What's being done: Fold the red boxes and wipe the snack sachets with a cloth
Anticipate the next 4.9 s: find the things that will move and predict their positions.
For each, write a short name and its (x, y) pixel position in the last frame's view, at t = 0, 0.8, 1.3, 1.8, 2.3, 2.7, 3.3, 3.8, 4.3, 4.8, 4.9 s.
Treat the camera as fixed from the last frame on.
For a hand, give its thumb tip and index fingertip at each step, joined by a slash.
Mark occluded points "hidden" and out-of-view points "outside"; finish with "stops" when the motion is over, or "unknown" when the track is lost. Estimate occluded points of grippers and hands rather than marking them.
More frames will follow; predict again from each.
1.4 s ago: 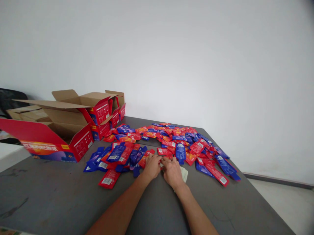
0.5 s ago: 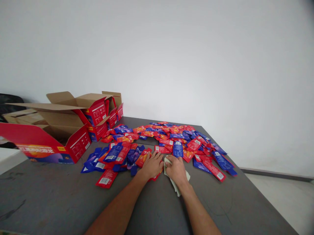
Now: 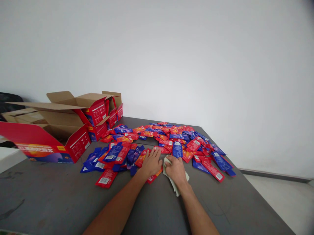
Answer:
pale green cloth: (171, 174) (170, 174) (175, 175) (173, 174) (177, 172) (179, 176) (179, 177) (180, 181) (186, 175) stops
red snack sachet: (155, 175) (155, 175) (155, 175) (155, 175) (155, 175) (155, 175) (155, 175) (155, 175) (124, 195) (101, 195) (97, 195)
red snack sachet: (163, 150) (159, 162) (160, 168) (159, 168) (162, 162) (157, 166) (160, 162) (161, 164) (149, 163) (132, 164) (130, 164)
left hand: (161, 161)/(161, 151) (160, 165)/(159, 161) (156, 174)/(158, 160) (157, 174)/(158, 164) (153, 164)/(156, 162) (158, 172)/(157, 164) (156, 171)/(158, 163) (156, 165)/(158, 161) (140, 152)/(141, 150) (121, 162)/(110, 147) (120, 161)/(110, 149)
right hand: (168, 163)/(166, 158) (166, 164)/(164, 158) (168, 164)/(165, 161) (167, 165)/(163, 162) (174, 158)/(172, 153) (160, 170)/(156, 166) (161, 170)/(157, 165) (173, 167)/(172, 164) (144, 190)/(148, 165) (135, 187)/(141, 155) (133, 187)/(139, 154)

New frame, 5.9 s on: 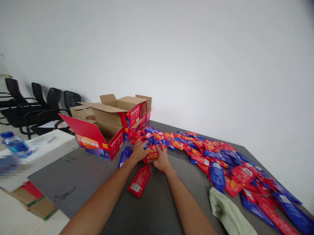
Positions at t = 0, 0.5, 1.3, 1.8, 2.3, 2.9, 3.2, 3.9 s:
small heap of red and blue sachets: (151, 146) (151, 145) (152, 151) (152, 142) (154, 138) (154, 142) stops
red snack sachet: (140, 181) (140, 181) (145, 173) (149, 159) (150, 153) stops
large heap of red and blue sachets: (240, 176) (240, 176) (240, 176) (240, 176) (240, 176) (240, 176) (240, 176) (234, 178)
left hand: (149, 148)/(148, 140) (149, 149)/(145, 139) (152, 176)/(147, 152) (154, 157)/(151, 144) (156, 151)/(153, 140) (171, 160)/(169, 148) (197, 173)/(194, 158) (240, 177)/(229, 160)
right hand: (151, 162)/(157, 146) (151, 160)/(161, 143) (159, 172)/(160, 158) (157, 156)/(158, 145) (158, 151)/(159, 141) (177, 167)/(176, 154) (202, 174)/(201, 161) (250, 166)/(254, 164)

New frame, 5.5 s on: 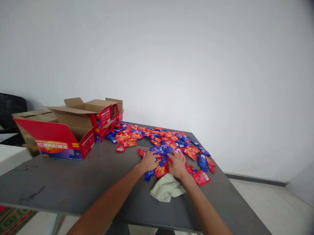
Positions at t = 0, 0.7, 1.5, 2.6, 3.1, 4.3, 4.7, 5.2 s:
pale green cloth: (167, 188) (157, 174) (148, 160) (150, 159) (150, 158) (154, 157) (156, 157) (156, 155)
large heap of red and blue sachets: (169, 162) (176, 157) stops
blue snack sachet: (150, 171) (142, 164) (141, 140) (143, 143) (139, 143) (139, 141) (127, 147) (127, 147)
left hand: (158, 163)/(159, 157) (146, 157)/(150, 152) (149, 146)/(149, 145) (146, 147)/(148, 149) (141, 145)/(139, 146) (142, 151)/(142, 146) (143, 158)/(148, 151) (146, 148)/(146, 150)

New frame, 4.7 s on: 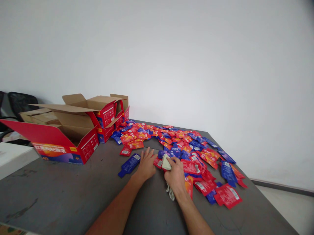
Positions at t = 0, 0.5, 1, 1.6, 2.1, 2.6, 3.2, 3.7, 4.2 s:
pale green cloth: (167, 164) (168, 163) (156, 171) (159, 169) (155, 169) (159, 166) (169, 163) stops
red snack sachet: (158, 163) (154, 155) (156, 158) (154, 161) (154, 156) (154, 168) (140, 159) (135, 164) (135, 164)
left hand: (151, 166)/(157, 156) (155, 154)/(155, 157) (153, 149)/(160, 151) (156, 158)/(157, 152) (155, 154)/(156, 150) (157, 154)/(162, 156) (146, 162)/(148, 152) (165, 169)/(167, 157) (163, 170)/(166, 163)
right hand: (170, 171)/(165, 157) (170, 167)/(167, 153) (165, 178)/(152, 163) (165, 176)/(155, 161) (160, 178)/(151, 161) (166, 175)/(156, 159) (175, 171)/(170, 158) stops

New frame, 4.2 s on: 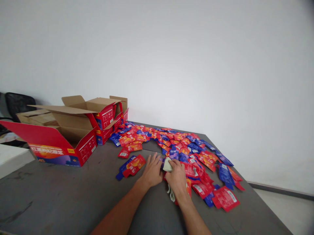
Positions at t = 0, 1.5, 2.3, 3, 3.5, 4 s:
pale green cloth: (167, 166) (155, 172) (159, 166) (161, 169) (170, 165) (171, 164)
blue snack sachet: (161, 163) (157, 156) (155, 167) (152, 156) (144, 164) (144, 164)
left hand: (161, 173)/(164, 165) (154, 159)/(155, 154) (156, 155)/(160, 155) (151, 160)/(153, 153) (163, 172)/(168, 165) (167, 182)/(167, 171)
right hand: (172, 173)/(167, 161) (163, 181)/(152, 164) (166, 177)/(158, 158) (167, 178)/(160, 164) (174, 171)/(172, 159) (174, 170)/(173, 158)

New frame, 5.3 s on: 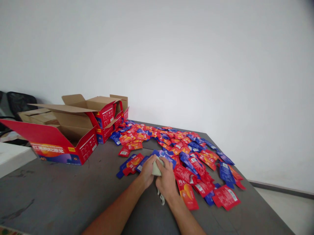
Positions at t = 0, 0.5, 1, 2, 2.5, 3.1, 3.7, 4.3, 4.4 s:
pale green cloth: (156, 168) (163, 162) (166, 175) (161, 164) (168, 164) (166, 167) (170, 161) (165, 161) (163, 163)
blue snack sachet: (142, 164) (142, 164) (142, 164) (142, 164) (141, 162) (140, 160) (135, 163) stops
blue snack sachet: (159, 156) (157, 157) (152, 156) (156, 163) (155, 155) (144, 155) (140, 160) stops
blue snack sachet: hidden hidden hidden hidden hidden (161, 154) (160, 160) (158, 168) (156, 168)
left hand: (156, 154)/(156, 156) (156, 155)/(155, 155) (147, 150)/(149, 149) (158, 155)/(162, 155) (154, 164)/(158, 157) (148, 161)/(151, 161) unknown
right hand: (163, 176)/(155, 159) (167, 172)/(165, 155) (165, 163)/(165, 154) (168, 174)/(160, 155) (173, 172)/(167, 159) (172, 174)/(165, 163) (175, 169)/(170, 155) (170, 170)/(163, 154) (168, 171)/(160, 156)

